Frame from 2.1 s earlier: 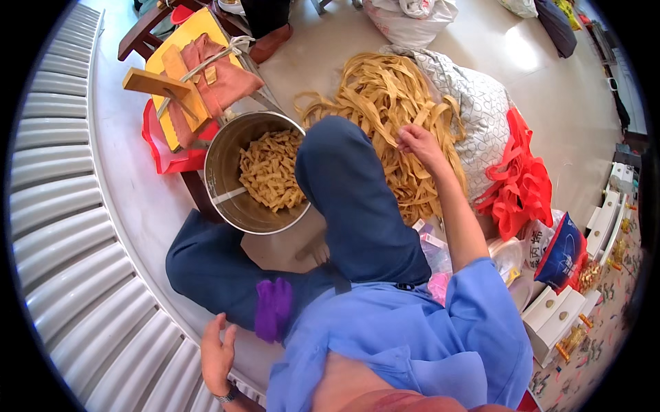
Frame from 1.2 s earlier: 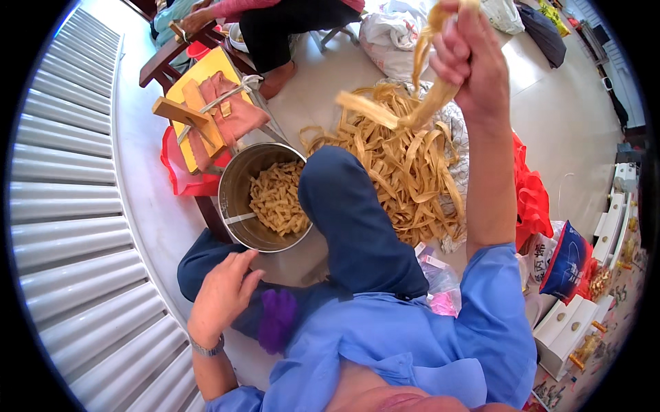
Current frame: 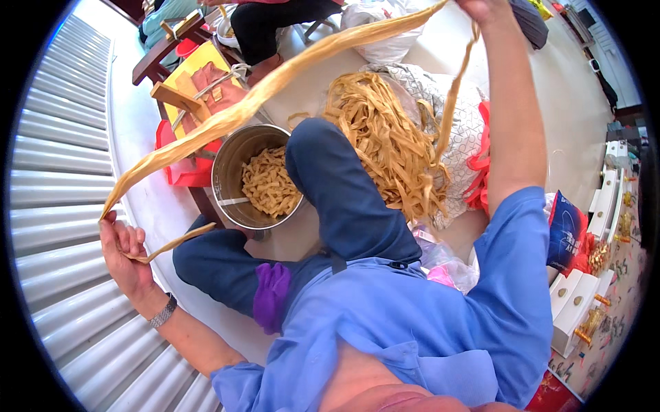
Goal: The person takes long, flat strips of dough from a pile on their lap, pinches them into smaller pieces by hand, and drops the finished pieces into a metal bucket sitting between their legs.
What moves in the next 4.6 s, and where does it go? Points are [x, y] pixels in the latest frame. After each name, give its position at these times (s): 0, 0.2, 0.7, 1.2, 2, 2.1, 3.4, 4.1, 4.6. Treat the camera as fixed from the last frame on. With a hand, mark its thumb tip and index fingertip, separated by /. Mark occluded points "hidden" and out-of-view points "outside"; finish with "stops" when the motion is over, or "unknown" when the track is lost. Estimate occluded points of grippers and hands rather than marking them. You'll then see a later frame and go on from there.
long flat yellow dough strip: [294, 68] [318, 89] [333, 104] [321, 67] [302, 54] [299, 54] [234, 150] [233, 148] [230, 171]
left hand: [101, 223]/[112, 211] [115, 174]/[135, 163] [293, 69]/[290, 64] [322, 68]/[317, 66] [264, 116]/[263, 124] [261, 119]/[263, 126] [224, 142]/[244, 131] [239, 150]/[247, 149] [236, 181]/[239, 177]
right hand: outside outside [401, 102]/[410, 113] [333, 79]/[329, 70] [354, 10]/[354, 9] [356, 8]/[355, 6] [244, 151]/[226, 150] [225, 162]/[223, 156] [225, 154]/[232, 157]

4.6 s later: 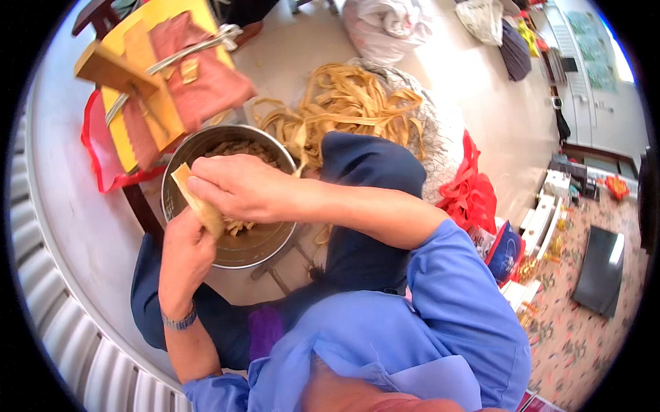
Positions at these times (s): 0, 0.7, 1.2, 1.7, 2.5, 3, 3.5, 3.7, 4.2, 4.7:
long flat yellow dough strip: [202, 206] [195, 192] [179, 202] [173, 186] [175, 193] [170, 187] [202, 175] [246, 234] [248, 261] [201, 193]
left hand: [211, 222]/[215, 213] [185, 199]/[191, 195] [171, 213]/[174, 192] [162, 194]/[161, 171] [166, 204]/[158, 197] [136, 203]/[129, 191] [211, 202]/[204, 178] [251, 250]/[247, 244] [251, 274]/[237, 279] [182, 214]/[185, 215]
right hand: [197, 182]/[205, 182] [189, 205]/[210, 183] [182, 190]/[192, 198] [179, 178]/[189, 197] [178, 207]/[184, 197] [199, 177]/[199, 172] [202, 198]/[202, 190] [247, 246]/[263, 230] [253, 274]/[277, 251] [220, 197]/[235, 188]

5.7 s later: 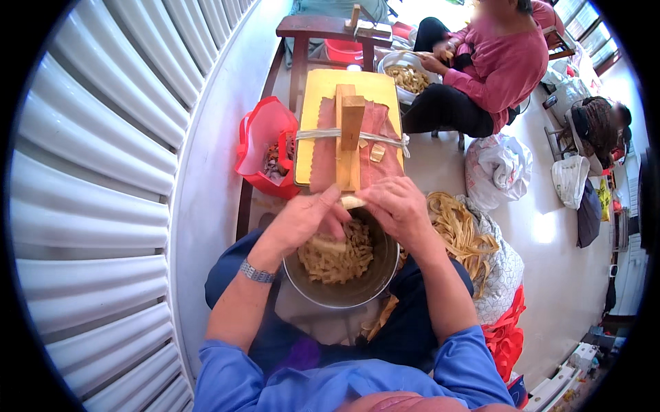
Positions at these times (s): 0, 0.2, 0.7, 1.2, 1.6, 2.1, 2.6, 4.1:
long flat yellow dough strip: [354, 202] [320, 251] [356, 208] [351, 219] [351, 237] [349, 224] [344, 223] [334, 263]
left hand: [336, 192]/[346, 213] [339, 210]/[362, 217] [354, 211]/[371, 214] [343, 236]/[349, 231] [343, 232]/[350, 219] [338, 219]/[342, 207] [336, 207]/[338, 195] [321, 266]/[312, 265]
right hand: [368, 204]/[364, 196] [343, 240]/[330, 231] [333, 260]/[325, 252] [352, 214]/[356, 217] [354, 224]/[349, 235] [348, 222]/[344, 221] [351, 209]/[341, 225] [352, 273]/[362, 270]

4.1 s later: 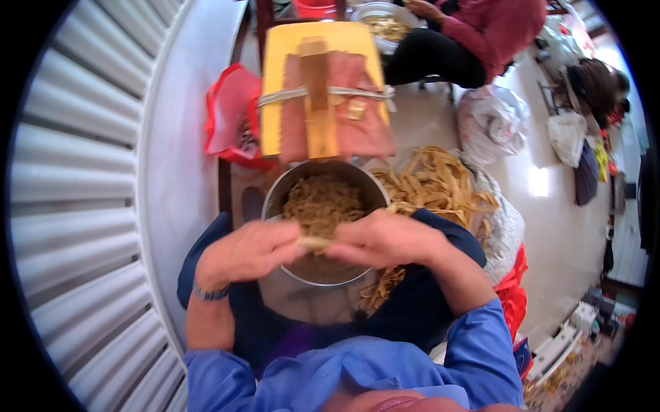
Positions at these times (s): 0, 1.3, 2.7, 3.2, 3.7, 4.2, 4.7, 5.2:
long flat yellow dough strip: [317, 244] [382, 204] [314, 200] [322, 182] [332, 172] [322, 196] [313, 216] [333, 273]
left hand: [301, 251]/[292, 249] [319, 190]/[337, 197] [304, 202]/[310, 195] [302, 189]/[321, 178] [319, 176]/[319, 163] [316, 183]/[316, 163] [318, 239]/[320, 199] [326, 282]/[317, 277]
right hand: [337, 254]/[350, 248] [319, 264]/[302, 256] [312, 206]/[321, 207] [329, 189]/[324, 171] [340, 169]/[330, 175] [326, 178]/[318, 191] [317, 222]/[321, 219] [329, 277]/[340, 277]

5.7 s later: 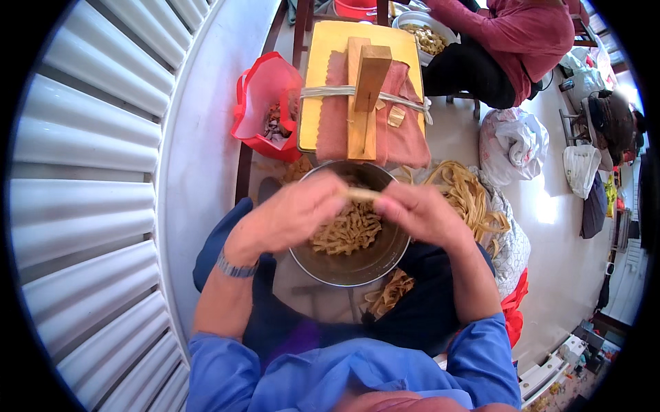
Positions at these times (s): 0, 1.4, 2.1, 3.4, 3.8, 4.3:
long flat yellow dough strip: [363, 195] [392, 196] [359, 203] [352, 200] [346, 193] [344, 195]
left hand: [340, 201]/[340, 199] [369, 192]/[383, 199] [348, 221]/[353, 216] [340, 195]/[332, 186] [334, 194]/[331, 189] [319, 186]/[311, 158]
right hand: [379, 206]/[384, 204] [337, 277]/[315, 269] [364, 198]/[366, 199] [364, 195]/[355, 200] [356, 191]/[344, 199] [359, 200]/[357, 198]

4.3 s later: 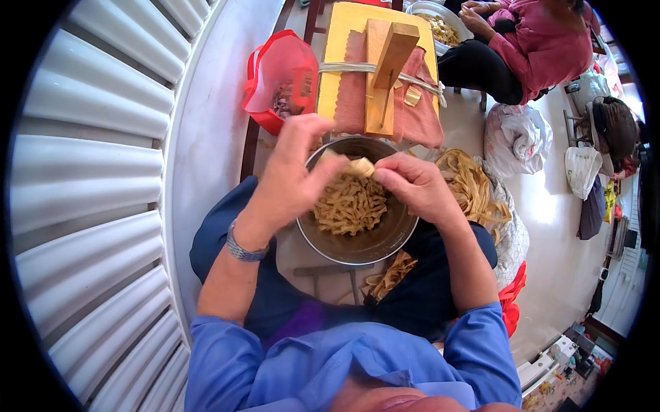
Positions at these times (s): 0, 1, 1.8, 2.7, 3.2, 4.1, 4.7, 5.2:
long flat yellow dough strip: [362, 168] [376, 178] [383, 151] [387, 171] [382, 182] [375, 180] [365, 177] [357, 229]
left hand: [340, 156]/[334, 127] [354, 178]/[351, 180] [362, 126]/[355, 159] [382, 191]/[390, 188] [372, 176]/[378, 168] [384, 174]/[387, 148] [366, 181]/[374, 149] [349, 235]/[338, 231]
right hand: [378, 173]/[374, 172] [391, 188]/[399, 194] [400, 156]/[396, 144] [392, 165]/[389, 158] [387, 170]/[380, 184] [382, 164]/[370, 177] [376, 183]/[374, 178] [367, 236]/[382, 231]

